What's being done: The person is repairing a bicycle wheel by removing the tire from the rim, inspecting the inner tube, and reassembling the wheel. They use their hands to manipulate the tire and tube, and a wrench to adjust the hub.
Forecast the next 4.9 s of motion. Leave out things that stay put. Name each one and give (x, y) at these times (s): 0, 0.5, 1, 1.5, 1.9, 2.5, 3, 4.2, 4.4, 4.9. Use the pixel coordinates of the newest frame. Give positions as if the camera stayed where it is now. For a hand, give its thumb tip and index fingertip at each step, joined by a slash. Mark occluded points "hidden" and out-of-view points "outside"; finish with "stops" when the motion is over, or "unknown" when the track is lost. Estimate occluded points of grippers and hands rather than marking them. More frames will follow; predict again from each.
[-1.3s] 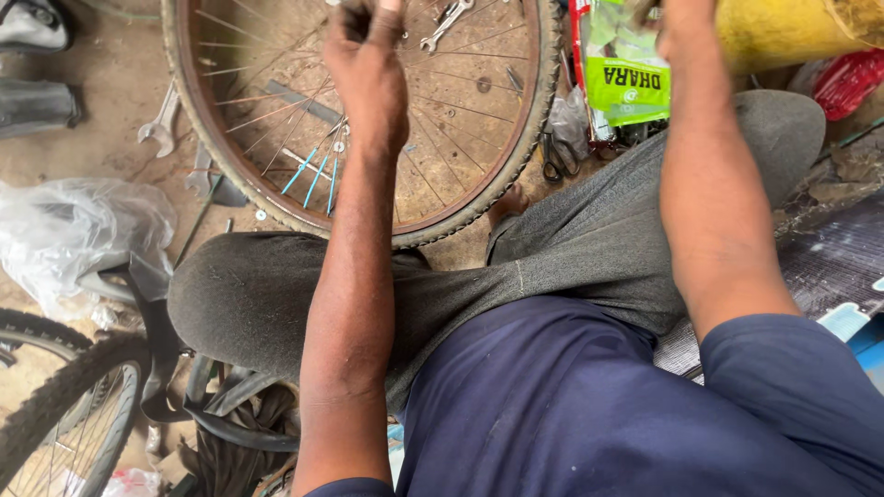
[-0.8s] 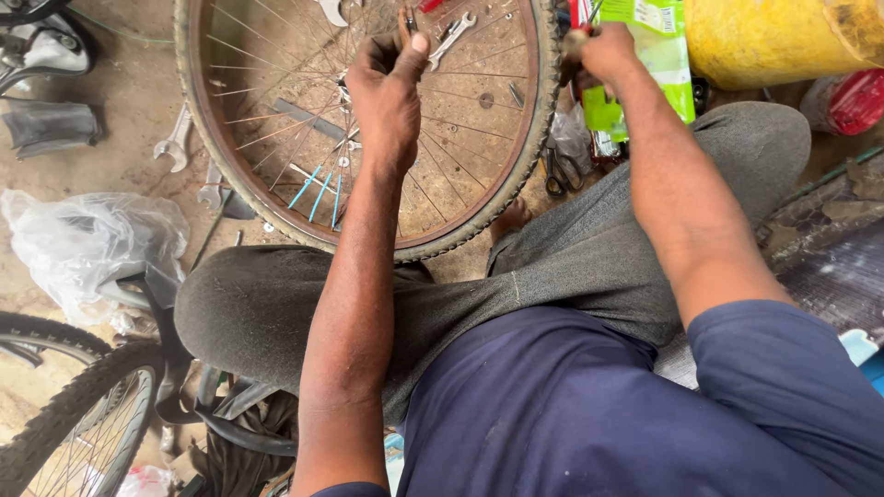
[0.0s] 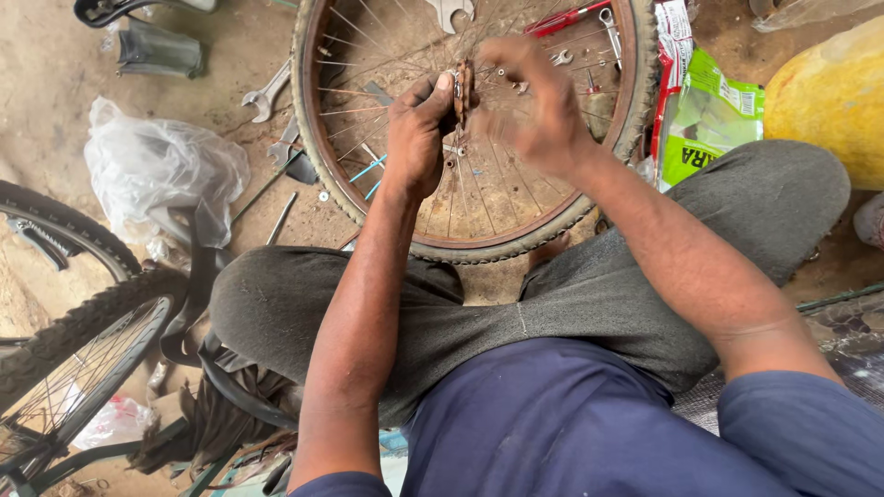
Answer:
rusty freewheel sprocket: (463, 94) (457, 97) (452, 100) (455, 97) (450, 104) (446, 99) (449, 87) (458, 82) stops
left hand: (447, 76)/(468, 85) (444, 83)/(460, 93) (440, 87)/(458, 95) (441, 87)/(458, 93) (420, 76)/(447, 97) (419, 80)/(432, 86) (424, 73)/(431, 76) stops
right hand: (464, 118)/(475, 55) (465, 85)/(465, 79) (461, 108)/(456, 89) (461, 82)/(460, 76) (471, 58)/(465, 62) (462, 91)/(460, 82) (464, 75)/(458, 68) (474, 76)/(474, 60) (472, 70)/(465, 52) (468, 81)/(470, 67)

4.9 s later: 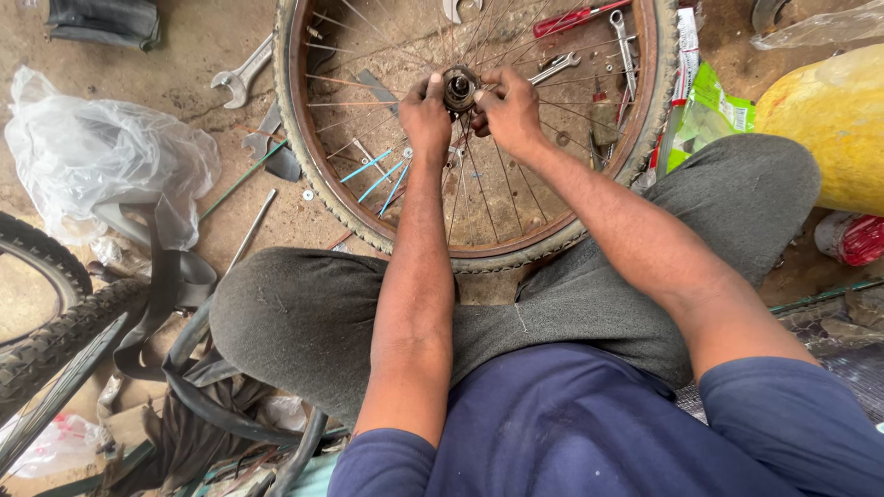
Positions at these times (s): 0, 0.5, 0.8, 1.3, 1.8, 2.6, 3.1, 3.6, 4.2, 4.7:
rusty freewheel sprocket: (459, 88) (463, 82) (465, 81) (465, 80) (461, 84) (461, 84) (460, 75) (465, 84) (457, 62) hidden
bicycle wheel with rusty rim and knobby tire: (474, 83) (474, 83) (474, 83) (474, 83) (474, 83) (474, 83) (474, 83) (476, 86) (488, 85) (592, 87)
left hand: (435, 76)/(440, 76) (438, 75)/(438, 75) (436, 74)/(435, 75) (431, 77)/(438, 83) (429, 81)/(437, 87) (427, 80)/(436, 85) (429, 80)/(436, 90) (467, 60)/(430, 70) (479, 67)/(449, 54) (458, 25)/(465, 51)
right hand: (479, 93)/(482, 78) (482, 72)/(477, 65) (480, 111)/(492, 120) (499, 167)/(502, 165) (481, 170)/(474, 175) (503, 82)/(495, 77) (492, 118)/(492, 124) (574, 69)/(573, 52) (674, 54)/(685, 43) (797, 46)/outside

